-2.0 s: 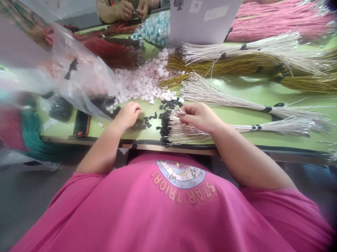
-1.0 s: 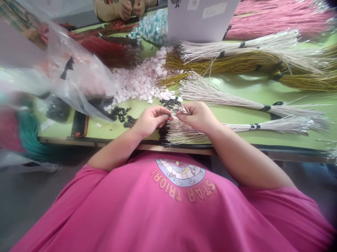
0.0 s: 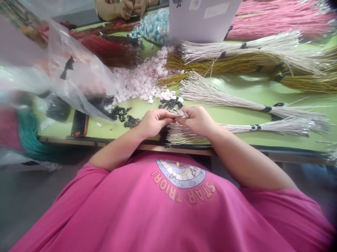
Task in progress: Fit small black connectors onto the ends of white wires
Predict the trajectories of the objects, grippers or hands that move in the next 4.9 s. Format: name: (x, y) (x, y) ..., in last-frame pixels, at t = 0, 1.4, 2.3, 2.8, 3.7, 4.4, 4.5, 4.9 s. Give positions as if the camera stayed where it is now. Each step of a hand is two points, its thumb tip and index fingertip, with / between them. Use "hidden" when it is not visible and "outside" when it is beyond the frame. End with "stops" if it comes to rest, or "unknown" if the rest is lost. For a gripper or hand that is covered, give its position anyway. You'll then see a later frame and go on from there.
left hand: (175, 120)/(176, 118) (170, 116)/(171, 113) (170, 118)/(172, 117) (158, 116)/(161, 114) (152, 112)/(154, 114) (169, 116)/(168, 115) (170, 118)/(169, 114) (171, 119)/(169, 117)

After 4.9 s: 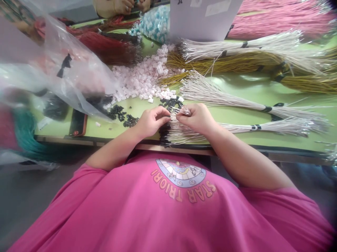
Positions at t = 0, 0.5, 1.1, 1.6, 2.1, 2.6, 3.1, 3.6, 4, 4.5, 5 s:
left hand: (171, 119)/(169, 117) (172, 120)/(170, 118) (174, 122)/(174, 120) (136, 111)/(139, 111) (133, 112)/(134, 114) (168, 116)/(168, 114) (168, 117)/(168, 115) (163, 117)/(166, 115) (132, 116)/(135, 116) (138, 111)/(140, 113) (166, 115)/(168, 113)
right hand: (181, 118)/(186, 121) (181, 118)/(184, 123) (177, 121)/(182, 124) (180, 117)/(177, 115) (177, 115)/(179, 120) (176, 116)/(179, 120) (177, 116)/(177, 121) (176, 116)/(178, 120) (180, 118)/(178, 117) (179, 117)/(180, 120) (177, 115)/(180, 120)

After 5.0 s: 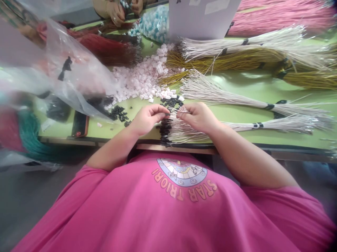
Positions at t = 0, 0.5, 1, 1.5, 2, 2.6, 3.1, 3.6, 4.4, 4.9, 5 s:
small black connector: hidden hidden hidden hidden (141, 115) (163, 115) (167, 115) (171, 116) hidden hidden hidden
left hand: (167, 115)/(168, 113) (167, 117)/(169, 115) (160, 116)/(163, 114) (141, 113)/(141, 116) (138, 116)/(143, 115) (161, 114)/(164, 114) (166, 116)/(167, 113) (171, 118)/(170, 115) (151, 114)/(153, 111) (152, 113)/(154, 113) (155, 115)/(157, 110)

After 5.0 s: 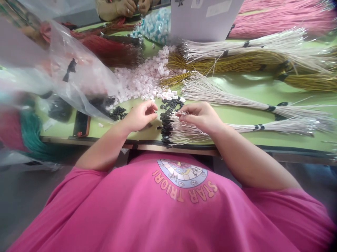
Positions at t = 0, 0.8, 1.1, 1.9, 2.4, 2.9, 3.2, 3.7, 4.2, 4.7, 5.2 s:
small black connector: (155, 111) (169, 115) (169, 116) hidden hidden hidden hidden hidden hidden hidden hidden
small black connector: hidden hidden hidden hidden hidden hidden hidden hidden hidden (146, 110) (171, 116)
left hand: (157, 115)/(158, 111) (169, 118)/(167, 113) (169, 118)/(168, 114) (151, 121)/(153, 119) (150, 120)/(152, 121) (170, 118)/(171, 114) (169, 118)/(169, 114) (172, 119)/(173, 117) (152, 113)/(154, 109) (147, 110)/(147, 109) (172, 119)/(171, 116)
right hand: (181, 118)/(178, 117) (179, 116)/(176, 119) (178, 116)/(177, 120) (180, 112)/(175, 111) (183, 116)/(180, 118) stops

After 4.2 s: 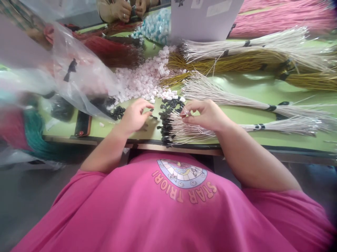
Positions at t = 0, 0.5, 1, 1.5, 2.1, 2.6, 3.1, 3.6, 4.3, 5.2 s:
small black connector: hidden (146, 110) (171, 115) (172, 116) (172, 116) (174, 117) hidden hidden hidden hidden
small black connector: hidden hidden hidden hidden hidden hidden hidden (145, 116) (172, 116) (173, 119)
left hand: (152, 112)/(154, 109) (147, 110)/(147, 109) (171, 118)/(171, 115) (171, 118)/(171, 115) (171, 119)/(172, 116) (173, 120)/(174, 118) (143, 114)/(146, 112) (143, 116)/(144, 115) (171, 118)/(171, 116) (171, 121)/(174, 120)

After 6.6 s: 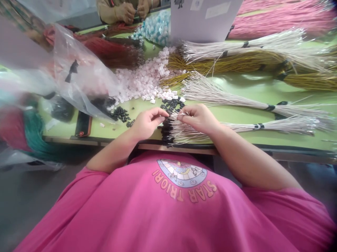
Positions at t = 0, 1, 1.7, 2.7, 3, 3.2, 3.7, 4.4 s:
small black connector: (166, 117) (173, 118) hidden hidden hidden hidden hidden hidden
small black connector: hidden hidden (152, 115) (169, 117) (172, 119) (173, 119) hidden hidden
small black connector: hidden hidden hidden hidden hidden hidden (152, 109) (171, 119)
left hand: (165, 119)/(168, 117) (171, 119)/(175, 119) (150, 115)/(152, 114) (168, 118)/(170, 118) (171, 120)/(173, 120) (172, 120)/(173, 120) (151, 111)/(152, 108) (170, 121)/(169, 118)

